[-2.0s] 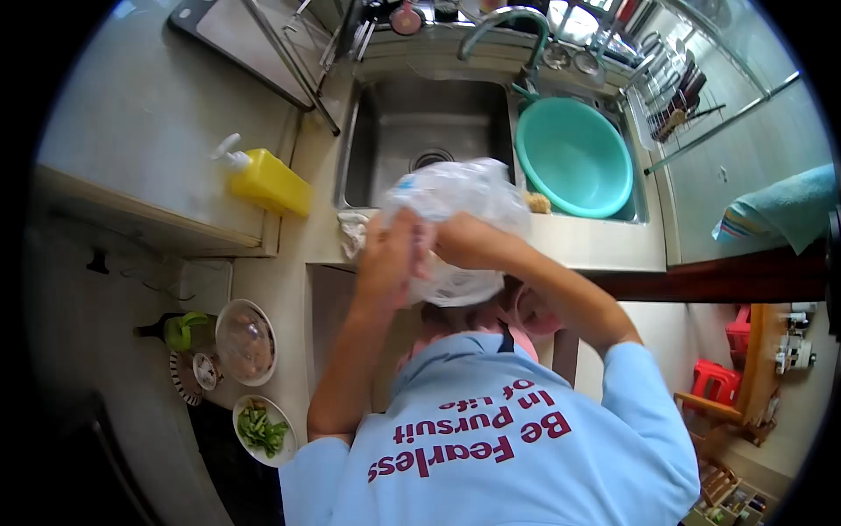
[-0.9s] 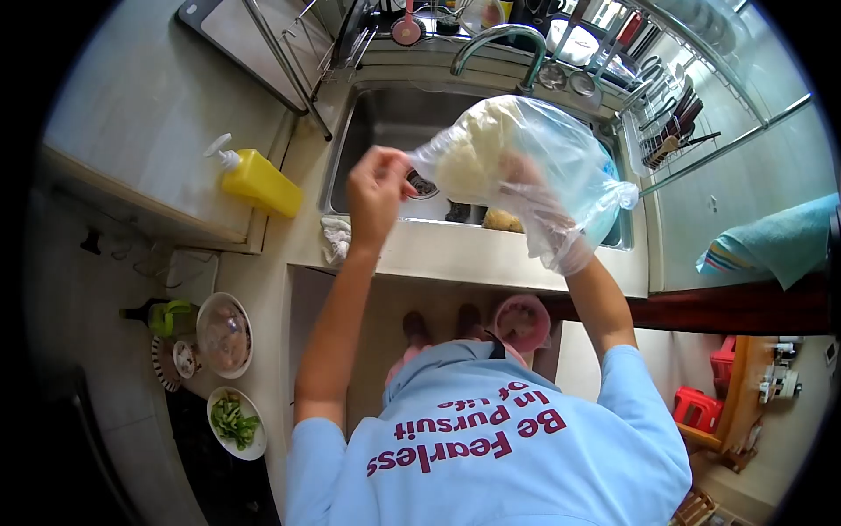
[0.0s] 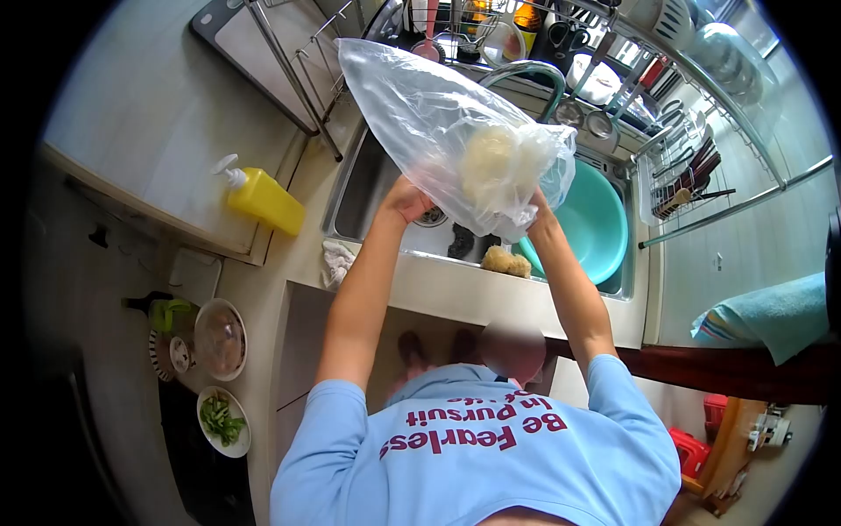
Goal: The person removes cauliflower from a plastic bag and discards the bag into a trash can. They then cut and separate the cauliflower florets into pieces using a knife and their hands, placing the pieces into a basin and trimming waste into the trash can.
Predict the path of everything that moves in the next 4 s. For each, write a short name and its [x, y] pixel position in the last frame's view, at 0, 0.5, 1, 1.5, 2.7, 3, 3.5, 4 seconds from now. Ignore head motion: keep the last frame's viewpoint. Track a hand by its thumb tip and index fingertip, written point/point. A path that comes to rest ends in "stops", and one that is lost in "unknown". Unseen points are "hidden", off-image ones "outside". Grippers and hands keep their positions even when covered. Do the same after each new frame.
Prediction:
clear plastic bag: [453, 138] [430, 171] [439, 190] [401, 189] [529, 193] [494, 183] [497, 226] [509, 259]
cauliflower head: [499, 164] [509, 204] [571, 224] [558, 239] [564, 240] stops
left hand: [431, 160]/[443, 156] [351, 152]/[353, 152] [346, 141]/[343, 126] [339, 168]/[335, 162] [429, 156]/[420, 157] [425, 211]/[402, 193] [469, 193]/[498, 189] [525, 227]/[526, 210]
right hand: [519, 150]/[484, 154] [523, 193]/[527, 215] [579, 220]/[590, 225] [566, 234]/[580, 231] [612, 218]/[601, 201] [570, 171]/[551, 164] [557, 255]/[540, 245] [521, 208]/[500, 209]

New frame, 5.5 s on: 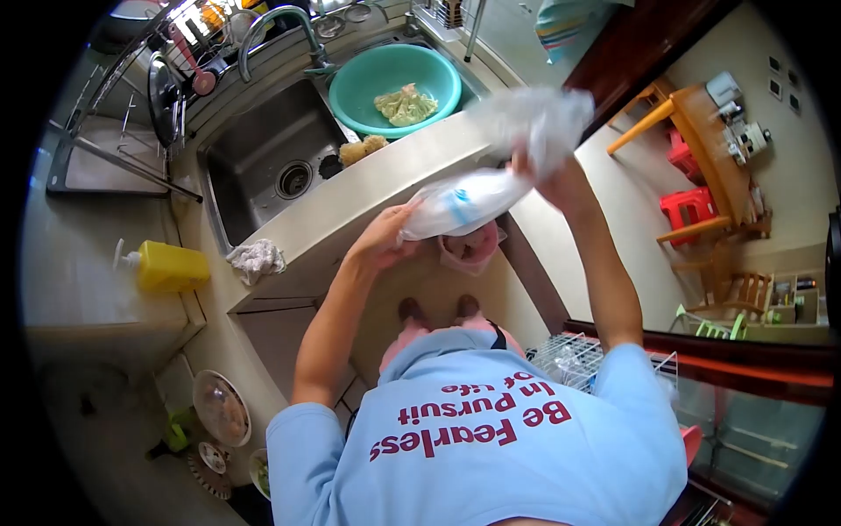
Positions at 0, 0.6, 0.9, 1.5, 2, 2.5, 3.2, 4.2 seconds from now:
clear plastic bag: [499, 178] [515, 207] [514, 240] [484, 275] [500, 226] [512, 188] [534, 224] [475, 227]
tan loofah sponge: [361, 149] [361, 149] [361, 149] [361, 149] [361, 149] [372, 140] hidden [311, 178]
left hand: [415, 208]/[421, 214] [508, 225]/[500, 214] [527, 246]/[519, 225] [487, 280]/[480, 271] [453, 292]/[442, 290] [365, 143]/[362, 136] [300, 179]/[290, 184] [312, 165]/[307, 170]
right hand: [535, 149]/[522, 138] [526, 232]/[510, 210] [536, 248]/[512, 235] [501, 293]/[500, 277] [499, 234]/[507, 227] [493, 212]/[492, 214] [545, 255]/[544, 256] [473, 242]/[474, 229]

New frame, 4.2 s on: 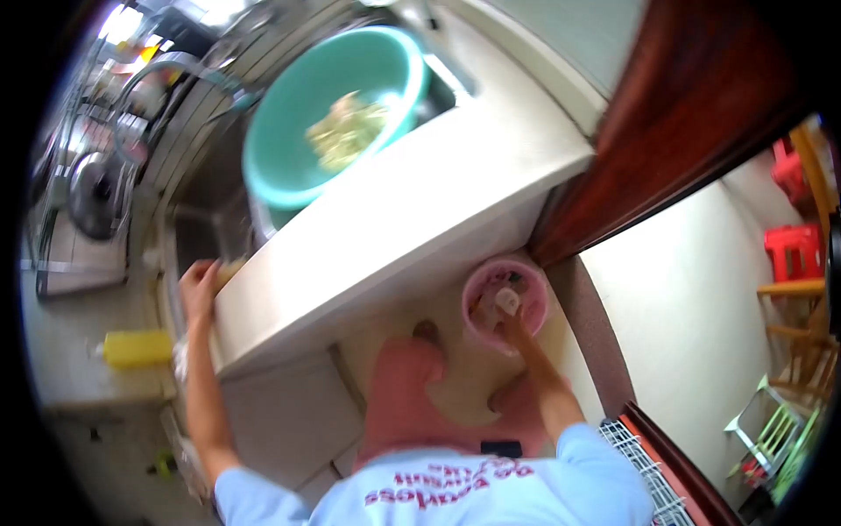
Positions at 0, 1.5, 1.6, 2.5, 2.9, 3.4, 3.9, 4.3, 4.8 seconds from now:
clear plastic bag: [507, 301] [344, 357] hidden hidden hidden hidden hidden hidden hidden
cauliflower head: [347, 131] [347, 131] [347, 131] [332, 109] [213, 227] [230, 242] [240, 226] [247, 220] [250, 204]
tan loofah sponge: [226, 274] hidden [261, 269] stops
black-handled cleaver: hidden hidden hidden hidden [54, 189] [80, 222] [85, 182] [80, 167] [123, 143]

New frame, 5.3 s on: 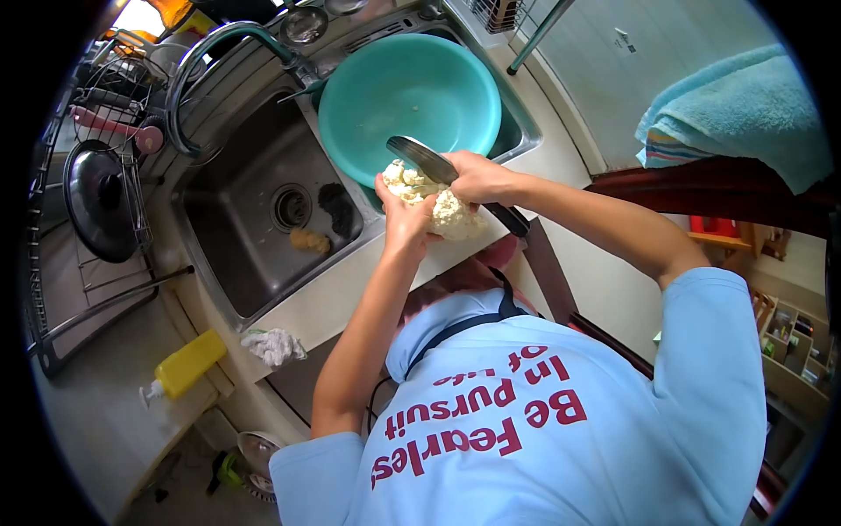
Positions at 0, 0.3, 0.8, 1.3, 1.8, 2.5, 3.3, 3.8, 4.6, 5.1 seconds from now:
cauliflower head: [431, 201] [426, 201] [399, 220] [368, 235] [367, 230] [360, 259] [375, 276] stops
black-handled cleaver: [435, 167] [431, 167] [433, 182] [452, 168] [519, 170] [531, 172] stops
large cauliflower floret: hidden hidden hidden hidden hidden [339, 308] [299, 269] [435, 234] [446, 260] [446, 260]
small cauliflower floret: hidden hidden hidden hidden hidden [432, 89] [500, 199] [534, 239] [451, 182] [448, 177]
left hand: [439, 196]/[381, 177] [429, 194]/[378, 180] [363, 213]/[372, 207] [340, 238]/[337, 218] [336, 230]/[339, 202] [339, 305]/[328, 281] [281, 263]/[298, 252] [439, 247]/[424, 217] [456, 212]/[459, 182] [448, 189]/[446, 182]
right hand: [450, 194]/[426, 186] [449, 190]/[427, 182] [438, 206]/[430, 196] [481, 193]/[455, 166] [518, 200]/[520, 170] [425, 93]/[425, 87] [489, 208]/[485, 214] [540, 256]/[530, 251] [470, 194]/[460, 196] [464, 192]/[463, 186]

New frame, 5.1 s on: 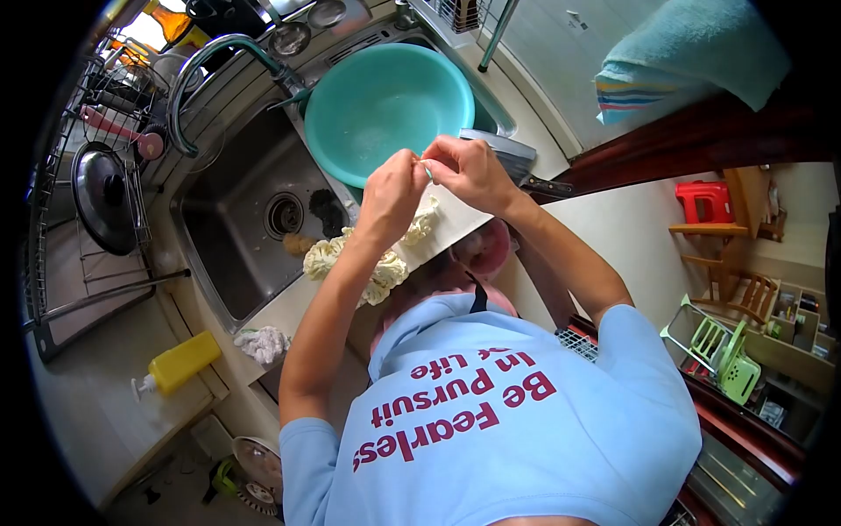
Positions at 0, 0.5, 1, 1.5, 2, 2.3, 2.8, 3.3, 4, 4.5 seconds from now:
black-handled cleaver: [509, 156] [509, 156] [503, 161] [495, 151] [552, 306] [529, 314] [491, 271] [476, 248] [485, 244] [487, 250]
large cauliflower floret: [420, 224] [420, 224] [407, 210] [386, 188] [486, 300] [499, 297] [489, 255] [486, 261] [484, 265] [494, 262]
small cauliflower floret: [424, 167] [359, 144] [378, 161] [378, 161] [378, 161] [378, 161] hidden hidden hidden hidden
left hand: [417, 166]/[416, 161] [377, 140]/[362, 145] [407, 229]/[398, 198] [368, 186]/[389, 173] [462, 273]/[472, 258] [476, 278]/[482, 274] [471, 247]/[470, 247] [469, 249]/[470, 247] [469, 254]/[468, 250] [479, 256]/[477, 251]
right hand: [431, 165]/[430, 161] [504, 230]/[502, 223] [520, 194]/[514, 168] [526, 170]/[513, 148] [578, 324]/[568, 305] [551, 328]/[541, 313] [499, 281]/[494, 272] [486, 262]/[484, 256] [489, 257]/[489, 254] [493, 265]/[492, 257]

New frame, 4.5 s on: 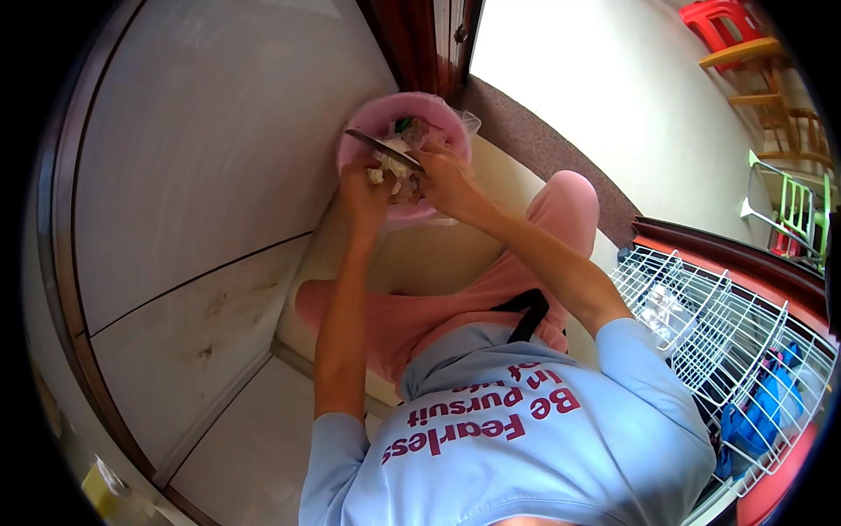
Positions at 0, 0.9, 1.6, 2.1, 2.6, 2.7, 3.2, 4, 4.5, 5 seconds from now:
black-handled cleaver: [392, 153] [445, 133] [433, 149] [422, 172] [426, 150] [435, 148] [426, 133] [421, 134] [434, 127] hidden
large cauliflower floret: [392, 168] [378, 156] [374, 152] [370, 163] [383, 166] [370, 164] [392, 148] [384, 146] [352, 130] hidden
left hand: [387, 175]/[378, 167] [357, 160]/[372, 148] [380, 159]/[363, 146] [382, 172]/[365, 160] [373, 167]/[366, 160] [363, 165]/[375, 162] [379, 151]/[402, 157] [377, 151]/[376, 133] [340, 134]/[339, 113] unknown
right hand: [416, 178]/[407, 160] [472, 158]/[467, 142] [475, 169]/[453, 147] [458, 187]/[439, 172] [443, 169]/[430, 143] [444, 162]/[433, 125] [410, 160]/[413, 137] [417, 148]/[419, 120] [441, 170]/[440, 148] unknown

